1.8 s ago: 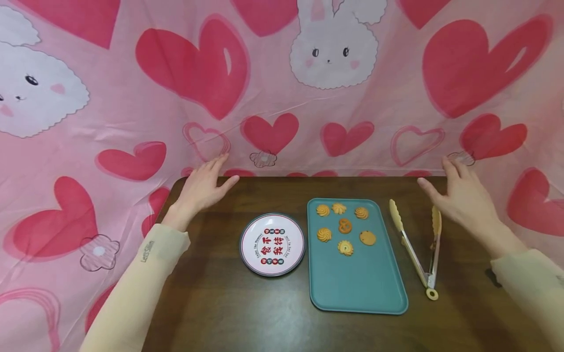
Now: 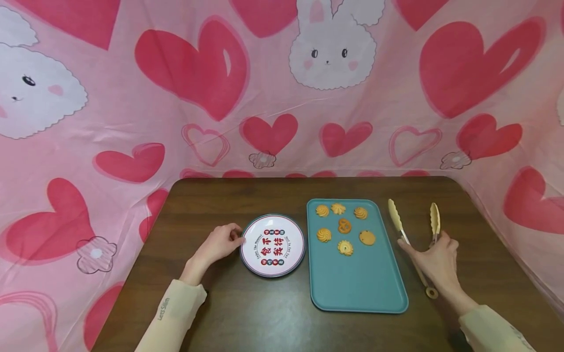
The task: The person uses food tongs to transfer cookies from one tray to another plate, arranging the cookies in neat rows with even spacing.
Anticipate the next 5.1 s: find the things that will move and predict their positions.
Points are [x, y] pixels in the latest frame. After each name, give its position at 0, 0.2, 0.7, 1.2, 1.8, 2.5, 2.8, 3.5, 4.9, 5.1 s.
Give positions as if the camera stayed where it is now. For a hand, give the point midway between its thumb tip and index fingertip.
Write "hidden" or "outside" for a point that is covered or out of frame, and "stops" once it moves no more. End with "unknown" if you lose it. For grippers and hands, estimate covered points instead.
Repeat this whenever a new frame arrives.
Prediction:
yellow-tipped metal food tongs: [420, 247] [418, 247] [418, 245] [425, 238] [427, 221] [411, 215] [401, 217] [391, 224] [388, 219] [381, 218]
swirled butter cookie: [360, 212] [360, 212] [360, 212] [360, 212] [360, 212] [360, 212] [360, 212] [360, 212] [359, 207] [350, 204]
right hand: [426, 239] [424, 241] [424, 242] [432, 235] [436, 225] [415, 219] [405, 219] [396, 226] [392, 220] [383, 217]

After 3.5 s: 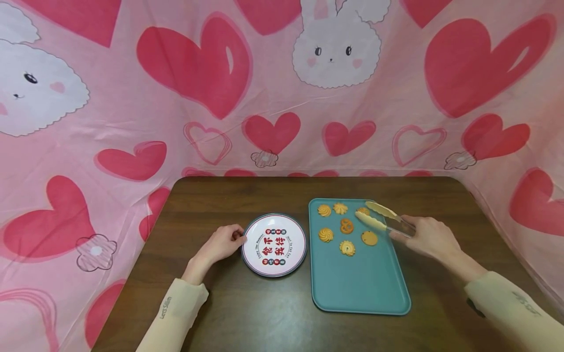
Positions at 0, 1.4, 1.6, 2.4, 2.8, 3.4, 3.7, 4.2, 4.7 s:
yellow-tipped metal food tongs: [394, 225] [391, 220] [384, 219] [348, 216] [331, 217] [308, 221] [300, 226] [291, 233] [288, 235]
swirled butter cookie: [363, 212] [361, 207] [352, 204] [316, 204] [300, 208] [279, 216] [270, 222] [262, 228] [259, 230]
right hand: [399, 227] [395, 221] [386, 218] [352, 218] [334, 219] [311, 226] [302, 229] [292, 236] [288, 238]

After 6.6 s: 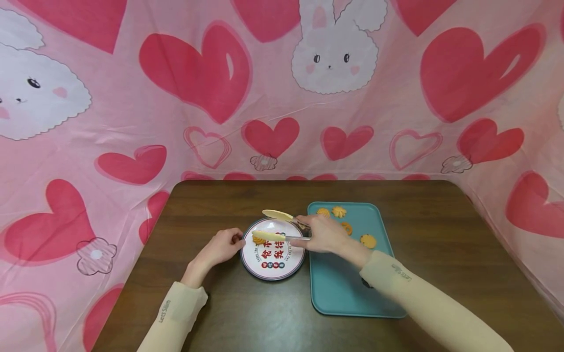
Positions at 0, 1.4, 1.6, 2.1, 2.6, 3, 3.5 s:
yellow-tipped metal food tongs: [291, 231] [356, 222] [366, 226] [384, 242] [394, 251] stops
right hand: [293, 233] [363, 225] [372, 229] [391, 243] [402, 253] stops

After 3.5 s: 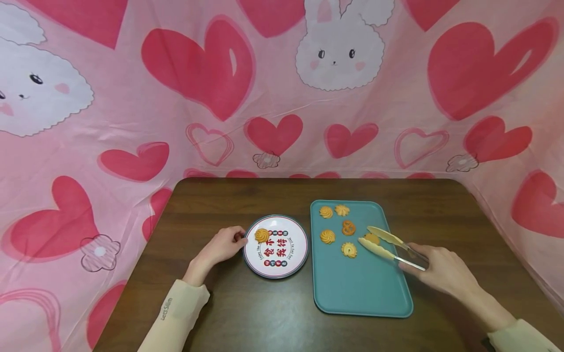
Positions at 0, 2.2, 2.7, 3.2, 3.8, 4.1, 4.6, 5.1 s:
yellow-tipped metal food tongs: [400, 253] [377, 240] [357, 236] [337, 236] [316, 239] [306, 242] [294, 248] [288, 251]
flat round cookie: [372, 240] [347, 228] [326, 227] [306, 230] [287, 235] [278, 239] [266, 247] [261, 252]
right hand: [406, 256] [382, 243] [361, 240] [339, 241] [320, 243] [309, 246] [297, 251] [290, 254]

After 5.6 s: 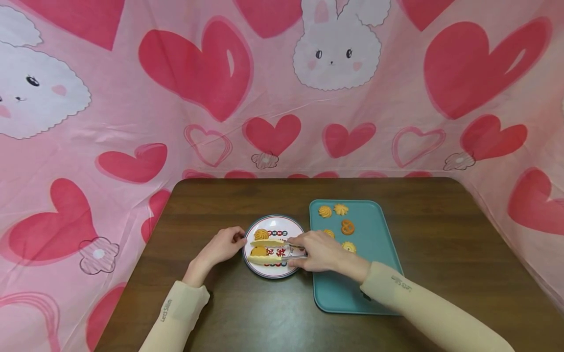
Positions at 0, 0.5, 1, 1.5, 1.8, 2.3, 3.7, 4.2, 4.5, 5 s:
yellow-tipped metal food tongs: [286, 251] [285, 251] [286, 251] [285, 251] [287, 246] [300, 231] [362, 211] [367, 215] stops
right hand: [287, 256] [286, 256] [287, 255] [286, 254] [290, 249] [305, 234] [366, 213] [374, 218] stops

